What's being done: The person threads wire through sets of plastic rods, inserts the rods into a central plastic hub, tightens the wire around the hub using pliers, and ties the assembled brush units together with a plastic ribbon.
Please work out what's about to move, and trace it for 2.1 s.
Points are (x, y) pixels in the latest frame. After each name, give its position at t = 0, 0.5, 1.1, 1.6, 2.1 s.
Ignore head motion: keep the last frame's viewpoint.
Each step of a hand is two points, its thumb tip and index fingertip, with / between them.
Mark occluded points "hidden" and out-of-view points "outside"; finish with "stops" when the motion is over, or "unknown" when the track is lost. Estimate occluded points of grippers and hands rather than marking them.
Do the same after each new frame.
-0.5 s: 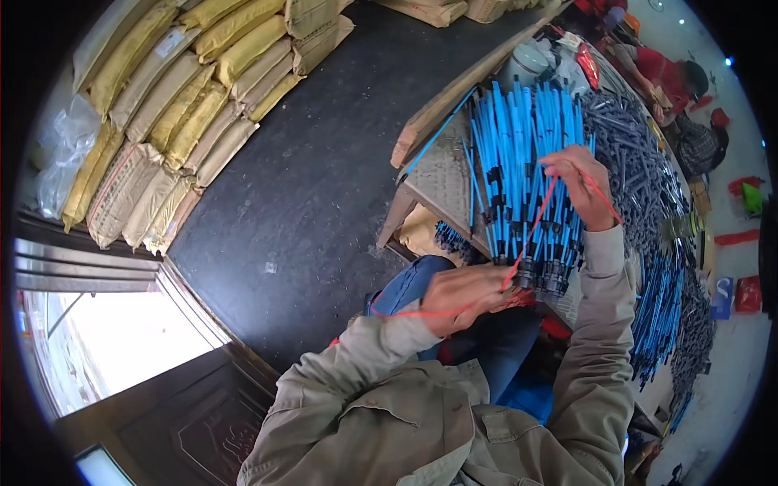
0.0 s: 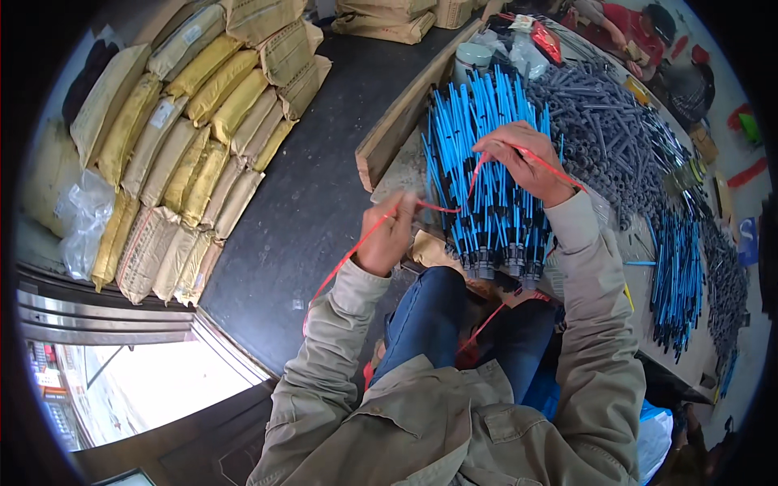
bundle of blue plastic rod units: (489, 176) (489, 176) (466, 177) (447, 250) (430, 282)
red plastic ribbon: (469, 194) (491, 142) (470, 160) (437, 302) (517, 321)
left hand: (406, 193)/(409, 202) (411, 148)/(416, 168) (419, 158)/(428, 170) (391, 245)/(405, 237) (389, 304)/(396, 286)
right hand: (491, 147)/(485, 149) (568, 134)/(556, 135) (510, 195)/(507, 200) (525, 280)/(502, 277) (491, 294)/(474, 294)

